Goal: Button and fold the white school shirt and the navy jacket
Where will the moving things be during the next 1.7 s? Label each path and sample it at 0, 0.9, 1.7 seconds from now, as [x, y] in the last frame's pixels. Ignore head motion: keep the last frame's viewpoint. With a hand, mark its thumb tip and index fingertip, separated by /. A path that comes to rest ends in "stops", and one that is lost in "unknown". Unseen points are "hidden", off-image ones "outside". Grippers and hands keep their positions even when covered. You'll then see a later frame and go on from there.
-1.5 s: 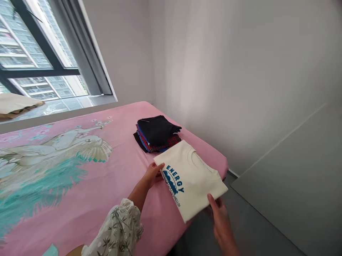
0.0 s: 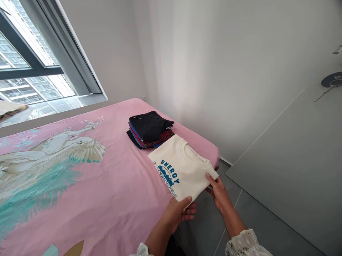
left hand: [189, 193]/[188, 191] [184, 192]/[182, 205] [158, 160]/[157, 160]
right hand: [207, 173]/[208, 171] [203, 172]/[201, 168] [206, 172]/[208, 171]

